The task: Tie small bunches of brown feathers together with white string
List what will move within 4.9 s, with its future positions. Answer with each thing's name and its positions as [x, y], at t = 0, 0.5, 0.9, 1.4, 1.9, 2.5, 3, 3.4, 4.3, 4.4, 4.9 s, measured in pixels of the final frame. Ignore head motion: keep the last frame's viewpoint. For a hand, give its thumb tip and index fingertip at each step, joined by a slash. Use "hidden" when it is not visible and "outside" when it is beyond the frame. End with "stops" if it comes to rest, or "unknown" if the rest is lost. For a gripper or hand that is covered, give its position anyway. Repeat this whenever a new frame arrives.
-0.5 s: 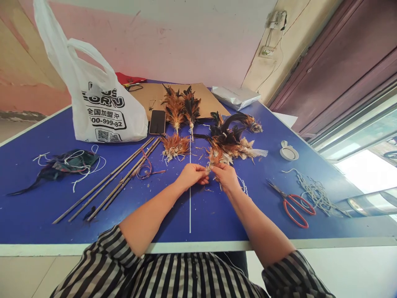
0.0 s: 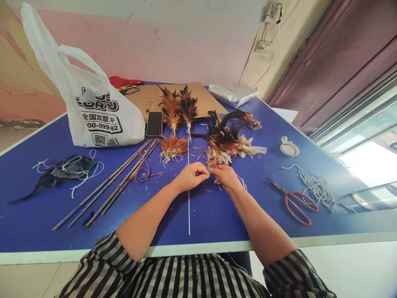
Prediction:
right hand: [209, 169]/[216, 173] [207, 172]/[211, 176] [214, 180]/[212, 181] [210, 172]/[210, 175] [209, 174]/[209, 175] [208, 170]/[206, 172] [211, 176]/[207, 175] [213, 176]/[210, 177] [213, 178]/[211, 179] stops

